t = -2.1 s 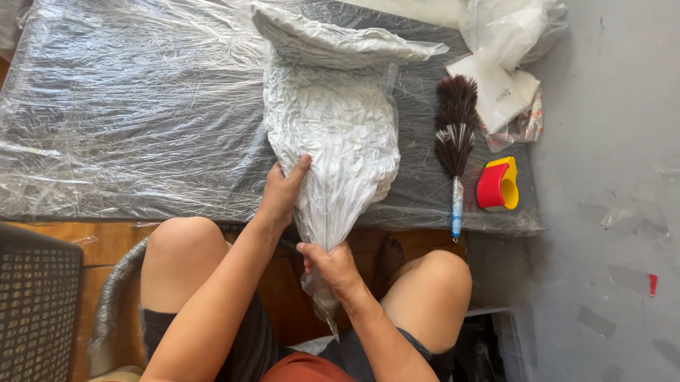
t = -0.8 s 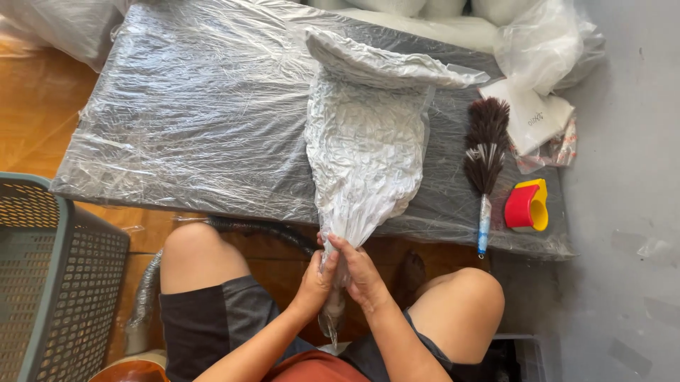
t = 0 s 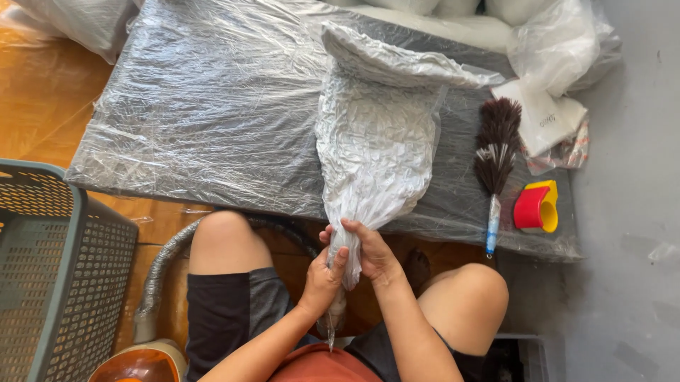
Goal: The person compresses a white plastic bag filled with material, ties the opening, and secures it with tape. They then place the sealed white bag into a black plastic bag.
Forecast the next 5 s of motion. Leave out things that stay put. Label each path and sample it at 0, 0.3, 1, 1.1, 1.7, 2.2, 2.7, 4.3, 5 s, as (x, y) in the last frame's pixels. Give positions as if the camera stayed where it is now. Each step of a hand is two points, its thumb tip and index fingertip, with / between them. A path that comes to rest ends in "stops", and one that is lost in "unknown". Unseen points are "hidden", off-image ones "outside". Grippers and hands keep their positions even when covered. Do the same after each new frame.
white filled plastic bag: (378, 133) (382, 133) (383, 132) (385, 131) (379, 134) (376, 141) (377, 135) (383, 136) (374, 151)
vacuum hose with gray nozzle: (338, 289) (338, 285) (333, 290) (332, 288) (327, 283) (328, 282) (333, 283) (363, 241) (340, 246)
left hand: (343, 251)/(348, 247) (322, 255)/(337, 261) (320, 267)/(323, 254) (332, 271)/(319, 252) (342, 290)/(306, 254) (341, 300)/(303, 264) (329, 340)/(311, 306) (368, 232)/(364, 221) outside
right hand: (343, 222)/(329, 231) (342, 218)/(335, 223) (345, 192)/(340, 202) (346, 190)/(340, 201) (341, 190)/(339, 199) (340, 195)/(332, 204) (357, 184)/(360, 199) (378, 220)/(395, 223) (386, 223)/(396, 221)

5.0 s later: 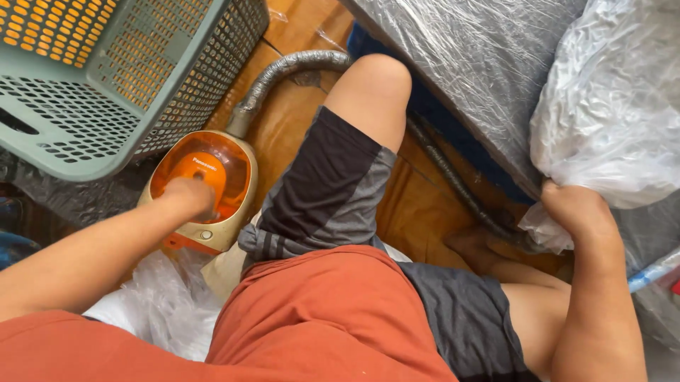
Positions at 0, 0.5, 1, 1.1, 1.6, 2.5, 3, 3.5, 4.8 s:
white filled plastic bag: (622, 90) (661, 76) outside outside outside outside (659, 37) outside outside
right hand: (552, 185)/(555, 189) (546, 178)/(548, 191) (554, 179)/(551, 193) (555, 183)/(551, 196) (565, 188)/(559, 199) (546, 191)/(544, 194) (541, 178)/(536, 174) (560, 179)/(566, 162) (575, 177)/(558, 197)

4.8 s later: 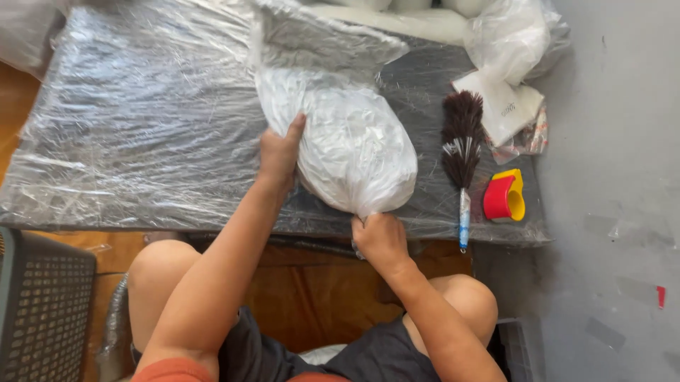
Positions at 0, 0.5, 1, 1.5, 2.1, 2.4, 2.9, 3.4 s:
white filled plastic bag: (342, 117) (358, 124) (353, 121) (349, 124) stops
left hand: (310, 111)/(300, 125) (335, 181)/(327, 196) (344, 189)/(337, 201) (352, 234)/(343, 230) (356, 223)/(346, 220) (344, 224)/(339, 223) (345, 231)/(338, 233) (342, 229)/(343, 239)
right hand: (359, 219)/(366, 235) (357, 208)/(357, 219) (350, 219)/(348, 227) (346, 227)/(354, 236) (340, 225)/(350, 231) (352, 237)/(343, 228) (354, 235)/(350, 240) (340, 222)/(339, 227)

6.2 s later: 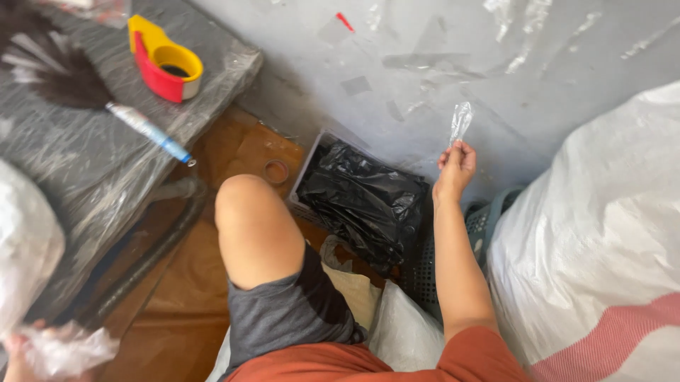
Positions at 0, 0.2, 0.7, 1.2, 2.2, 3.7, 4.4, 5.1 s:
strip of clear tape: (460, 123) (382, 121) (77, 328) (83, 319) hidden hidden outside (124, 296)
right hand: (458, 144)/(457, 145) (396, 150)/(394, 147) (86, 314)/(105, 302) (78, 309)/(94, 296) (97, 311)/(100, 319) outside outside/(20, 372) (127, 281)/(137, 287)

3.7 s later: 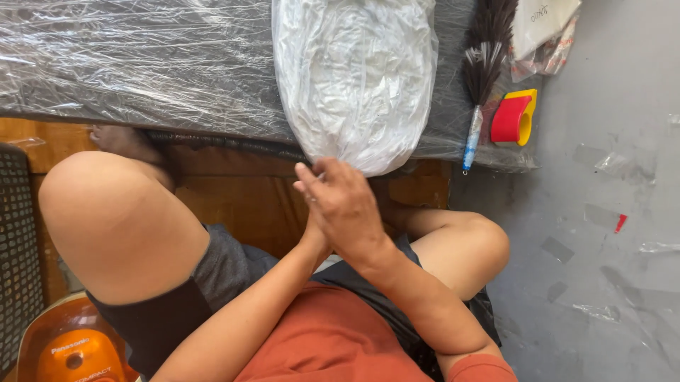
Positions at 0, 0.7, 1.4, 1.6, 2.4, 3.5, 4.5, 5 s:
white filled plastic bag: (355, 64) (355, 68) (355, 71) (355, 70) (355, 71) (385, 43) (422, 7) outside
strip of clear tape: hidden (350, 187) (367, 188) (348, 184) (312, 187) (379, 173) hidden hidden
left hand: (342, 182)/(352, 181) (341, 178)/(347, 180) (351, 187)/(350, 183) (347, 186)/(347, 191) (340, 190)/(343, 184) (358, 189)/(342, 177) (399, 129)/(416, 63) (374, 117)/(366, 68)
right hand: (297, 182)/(300, 170) (335, 199)/(356, 174) (381, 185)/(377, 193) (351, 181)/(351, 193) (353, 199)/(357, 202) (396, 169)/(391, 165) (466, 99)/(450, 104) (375, 122)/(398, 73)

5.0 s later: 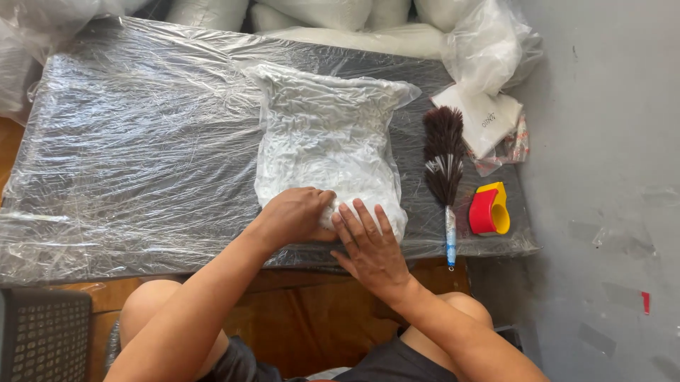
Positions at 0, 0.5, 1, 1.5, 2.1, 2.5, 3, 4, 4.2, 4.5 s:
white filled plastic bag: (329, 154) (324, 144) (327, 135) (329, 130) (325, 122) (325, 130) (319, 196) (330, 179) (331, 172) (329, 169)
left hand: (337, 238)/(326, 200) (347, 210)/(313, 189) (333, 223)/(339, 166) (331, 199)/(327, 157) (346, 177)/(327, 145) (347, 183)/(328, 148) (346, 256)/(323, 215) (351, 217)/(321, 174) (351, 203)/(319, 171) (358, 188)/(323, 150)
right hand: (330, 246)/(330, 214) (331, 225)/(332, 180) (337, 204)/(333, 175) (336, 172)/(342, 155) (344, 191)/(350, 134) (346, 198)/(352, 144) (348, 270)/(348, 215) (346, 214)/(351, 173) (343, 200)/(345, 168) (351, 186)/(346, 160)

